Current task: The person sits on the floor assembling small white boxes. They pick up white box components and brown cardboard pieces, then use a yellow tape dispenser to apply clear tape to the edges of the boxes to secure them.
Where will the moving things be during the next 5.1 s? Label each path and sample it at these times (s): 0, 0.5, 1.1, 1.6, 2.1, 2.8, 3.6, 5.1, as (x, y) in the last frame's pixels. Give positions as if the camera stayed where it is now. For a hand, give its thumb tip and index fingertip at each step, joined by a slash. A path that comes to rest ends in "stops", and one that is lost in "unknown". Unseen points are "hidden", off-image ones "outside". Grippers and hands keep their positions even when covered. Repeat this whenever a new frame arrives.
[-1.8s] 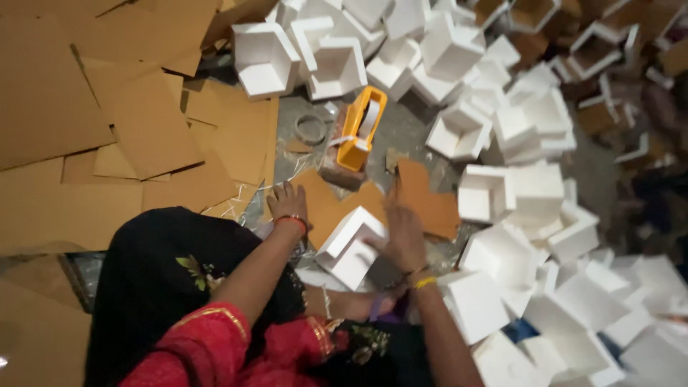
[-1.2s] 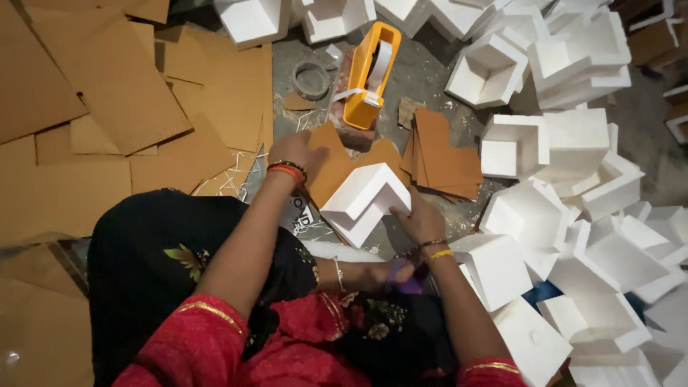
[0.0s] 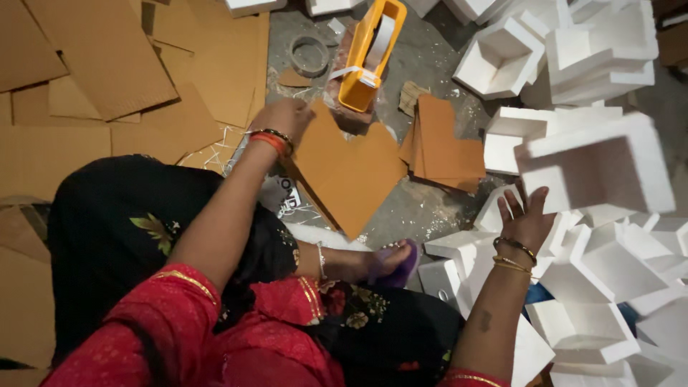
white foam corner piece: (597, 167) (419, 152) (463, 137) (452, 168) (363, 174) (338, 173) (335, 174) (340, 165)
tan L-shaped cardboard piece: (346, 172) (241, 129) (361, 129) (353, 147) (338, 128) (383, 151) (375, 153) (381, 166)
orange-brown L-shaped cardboard piece: (446, 148) (446, 148) (446, 148) (446, 148) (446, 148) (440, 150) (420, 150) (309, 198)
left hand: (310, 115)/(302, 114) (334, 107)/(340, 114) (328, 115)/(341, 114) (321, 113)/(321, 122) (314, 125)/(301, 123) (329, 163)/(332, 145) (339, 159)/(329, 137) (317, 171)/(340, 135)
right hand: (545, 189)/(547, 188) (400, 180)/(370, 171) (441, 167)/(440, 154) (434, 191)/(435, 186) (386, 192)/(405, 178) (410, 180)/(430, 158) (400, 183)/(418, 147) (395, 175)/(407, 167)

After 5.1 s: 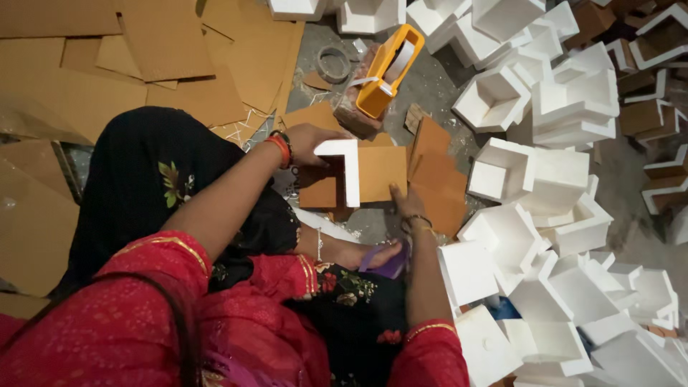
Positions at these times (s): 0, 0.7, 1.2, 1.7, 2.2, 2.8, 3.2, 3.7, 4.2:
white foam corner piece: (346, 163) (348, 135) (353, 112) (356, 118) (362, 149) (349, 82) (373, 111) (360, 128) (360, 121)
tan L-shaped cardboard piece: (381, 172) (361, 130) (366, 132) (370, 135) (375, 137) (392, 98) (349, 103) hidden hidden
orange-brown L-shaped cardboard piece: (321, 185) (295, 150) (306, 113) (311, 122) (316, 151) (343, 104) (334, 114) (307, 93) (304, 86)
left hand: (325, 167)/(350, 136) (341, 140)/(342, 106) (345, 118)/(351, 102) (325, 117)/(350, 101) (340, 137)/(363, 135) (313, 93)/(320, 69) (321, 93)/(329, 101) (350, 130)/(358, 118) (350, 122)/(356, 108)
right hand: (390, 183)/(401, 178) (354, 159)/(367, 145) (398, 87)/(391, 104) (358, 127)/(367, 115) (372, 147)/(366, 143) (390, 133)/(392, 125) (387, 144)/(398, 132) (403, 95)/(393, 100) (395, 113)/(387, 122)

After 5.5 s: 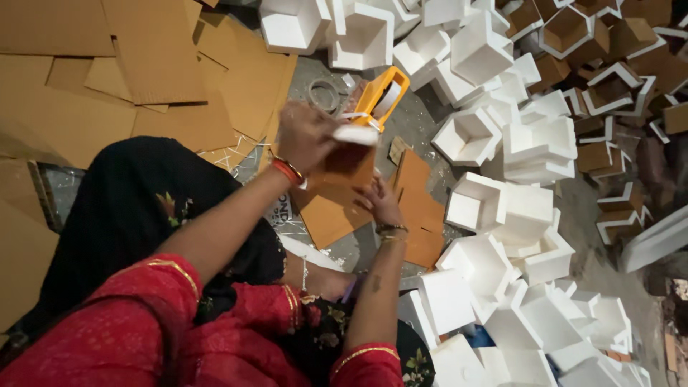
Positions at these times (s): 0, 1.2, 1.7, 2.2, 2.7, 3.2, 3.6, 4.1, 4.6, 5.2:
white foam corner piece: (353, 135) (356, 177) (355, 174) (358, 177) (358, 182) (368, 179) (367, 184) (361, 173) (366, 164) (363, 162)
orange-brown L-shaped cardboard piece: (346, 167) (325, 200) (324, 199) (324, 201) (322, 204) (339, 208) (335, 215) (345, 186) (340, 191) (334, 190)
left hand: (341, 142)/(344, 130) (347, 177)/(356, 167) (340, 174)/(354, 164) (342, 178)/(353, 165) (342, 181)/(356, 171) (358, 175)/(367, 165) (350, 185)/(366, 172) (354, 173)/(358, 163) (353, 170)/(361, 152) (350, 168)/(358, 152)
right hand: (370, 185)/(367, 180) (387, 131)/(386, 141) (358, 184)/(347, 194) (357, 185)/(350, 188) (355, 183)/(370, 180) (362, 190)/(381, 187) (352, 190)/(377, 181) (386, 144)/(387, 150) (384, 137)/(385, 136) (370, 143)/(379, 138)

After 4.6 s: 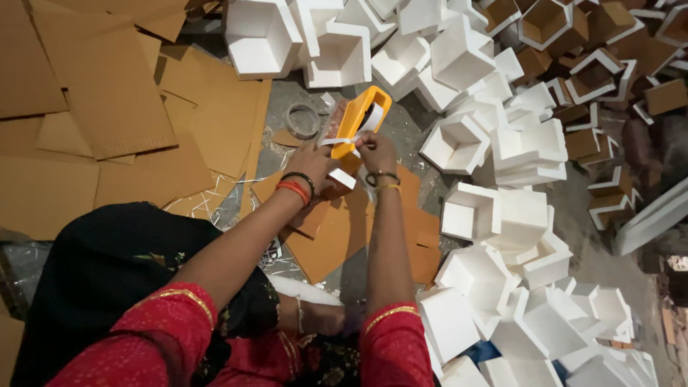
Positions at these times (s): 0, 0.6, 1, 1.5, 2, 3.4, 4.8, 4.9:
white foam corner piece: (342, 178) (340, 177) (342, 179) (340, 183) (346, 188) (339, 175) (341, 239) (341, 239)
left hand: (329, 186)/(335, 166) (326, 184)/(332, 166) (328, 185)/(335, 167) (327, 186)/(339, 167) (337, 183)/(343, 169) (326, 180)/(334, 164) (328, 216)/(337, 207) (328, 216)/(337, 209)
right hand: (360, 145)/(360, 144) (344, 155)/(353, 148) (344, 157)/(355, 150) (337, 162)/(355, 141) (355, 160)/(355, 172) (341, 158)/(355, 148) (350, 202)/(355, 201) (350, 205)/(352, 198)

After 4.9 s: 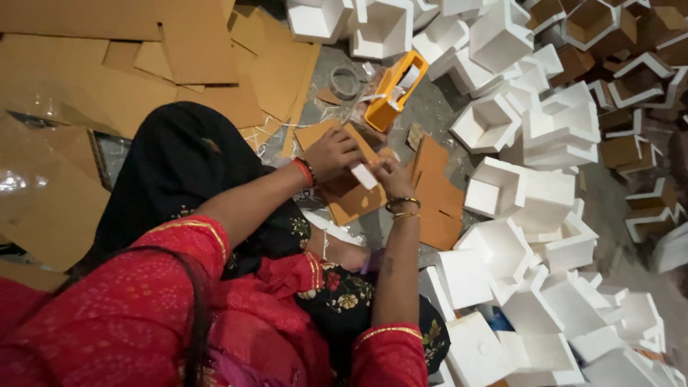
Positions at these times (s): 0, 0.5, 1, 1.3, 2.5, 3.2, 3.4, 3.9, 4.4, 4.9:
white foam corner piece: (363, 175) (363, 161) (361, 150) (344, 144) stops
orange-brown L-shaped cardboard piece: (344, 188) (346, 186) (338, 171) (352, 160) stops
nearly empty white tape roll: (407, 78) (407, 78) (407, 78) (407, 75) (402, 68) (414, 62) (395, 113) (383, 179) (357, 208) (351, 209)
black tape dispenser spool: hidden hidden hidden hidden hidden (416, 67) (397, 126) (379, 185) (354, 210) (351, 211)
left hand: (353, 167)/(361, 160) (350, 164)/(360, 149) (358, 149)/(368, 130) (372, 129)/(375, 117) (370, 120)/(372, 119) (370, 118)/(370, 115) (382, 125)/(382, 111) (374, 186)/(375, 162) (350, 207)/(348, 190) (346, 210)/(339, 192)
right hand: (374, 167)/(376, 161) (372, 169)/(382, 152) (388, 143)/(395, 131) (407, 90)/(426, 75) (402, 93)/(420, 62) (399, 95)/(422, 59) (380, 151)/(413, 112) (381, 194)/(394, 193) (354, 216)/(362, 212) (348, 217)/(354, 225)

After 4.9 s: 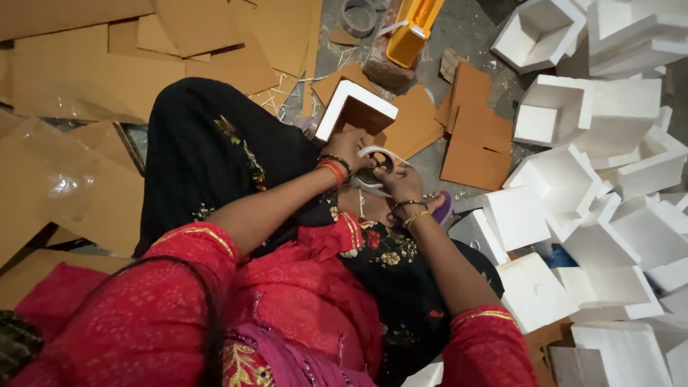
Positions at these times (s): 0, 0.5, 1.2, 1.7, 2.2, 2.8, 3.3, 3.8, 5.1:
nearly empty white tape roll: (374, 167) (374, 168) (388, 167) (402, 187) hidden hidden (469, 165) hidden hidden
black tape dispenser spool: (378, 164) (378, 166) hidden hidden hidden hidden hidden (396, 123) (396, 176)
large notched tan cardboard sheet: (62, 185) (62, 185) (62, 185) (62, 185) outside (3, 81) outside stops
full clear tape roll: hidden hidden hidden hidden hidden (179, 206) (184, 128) (90, 45) (387, 173)
left hand: (372, 165)/(361, 146) (371, 165)/(362, 149) (383, 152)/(382, 144) (380, 180)/(383, 163) outside outside (185, 144)/(184, 133) (4, 26)/(55, 43) (363, 174)/(366, 160)
right hand: (376, 171)/(383, 179) (376, 171)/(387, 173) (412, 164)/(413, 166) (421, 170)/(426, 173) unknown

